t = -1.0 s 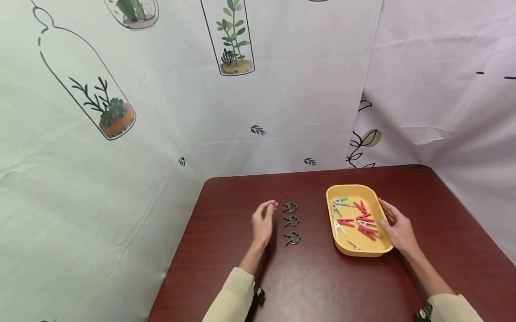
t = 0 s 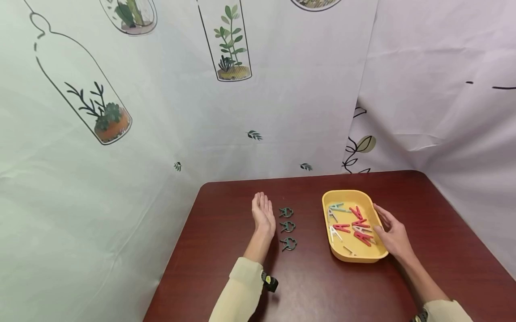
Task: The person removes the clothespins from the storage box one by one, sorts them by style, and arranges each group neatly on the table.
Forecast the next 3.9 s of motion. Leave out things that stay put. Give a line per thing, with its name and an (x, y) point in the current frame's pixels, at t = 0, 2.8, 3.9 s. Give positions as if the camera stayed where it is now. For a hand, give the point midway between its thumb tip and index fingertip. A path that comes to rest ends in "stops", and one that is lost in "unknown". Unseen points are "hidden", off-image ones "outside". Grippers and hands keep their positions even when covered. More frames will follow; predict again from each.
red clothespin: (363, 237) (372, 245) (368, 230)
left hand: (253, 195) (367, 243) (366, 223)

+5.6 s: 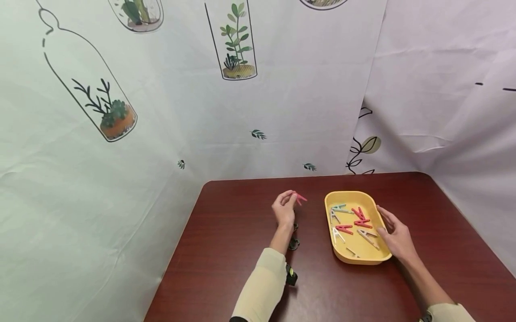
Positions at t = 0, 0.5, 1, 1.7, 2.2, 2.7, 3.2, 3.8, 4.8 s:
red clothespin: (300, 199) (274, 205) (269, 210) stops
left hand: (293, 194) (268, 199) (267, 205) (268, 206) (254, 205) (260, 211) (260, 211) (256, 207) (299, 185)

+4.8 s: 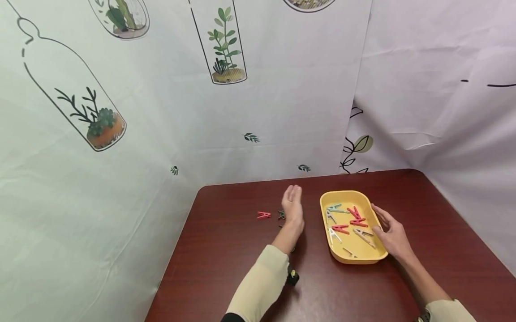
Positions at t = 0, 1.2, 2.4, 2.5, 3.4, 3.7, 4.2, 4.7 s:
left hand: (293, 187) (348, 210) (354, 222) (355, 223) (359, 224) (361, 223) (362, 219) (358, 212)

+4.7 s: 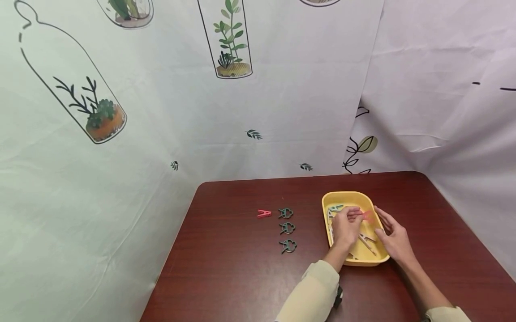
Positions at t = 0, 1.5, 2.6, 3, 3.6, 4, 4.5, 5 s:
red clothespin: (364, 216) (350, 199) (278, 205) (265, 209) (258, 212) (260, 219) (263, 220) (265, 222)
left hand: (362, 213) (341, 199) (270, 204) (259, 208) (252, 210) (251, 216) (254, 220) (256, 224)

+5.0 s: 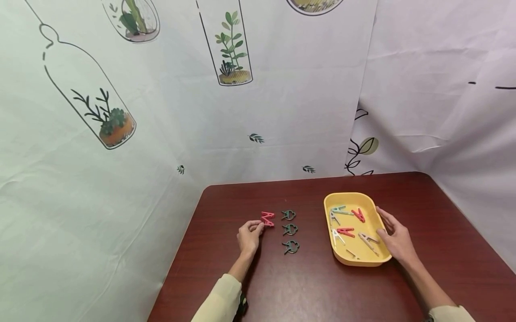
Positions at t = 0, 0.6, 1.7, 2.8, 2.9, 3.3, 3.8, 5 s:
left hand: (259, 225) (261, 227) (256, 221) (308, 197) (315, 198) (337, 205) (351, 214) (356, 228)

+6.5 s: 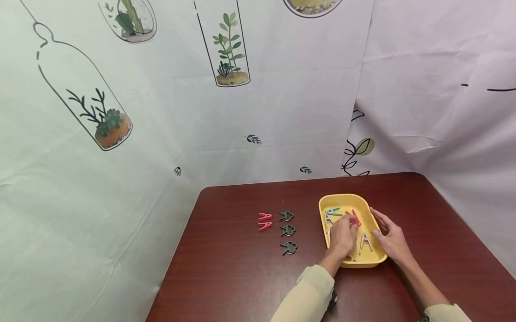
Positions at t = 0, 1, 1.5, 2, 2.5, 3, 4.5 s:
red clothespin: (355, 222) (353, 212) (343, 207) (307, 211) (279, 223) (269, 235) (266, 237)
left hand: (358, 224) (356, 214) (340, 207) (302, 211) (273, 226) (264, 238) (255, 224)

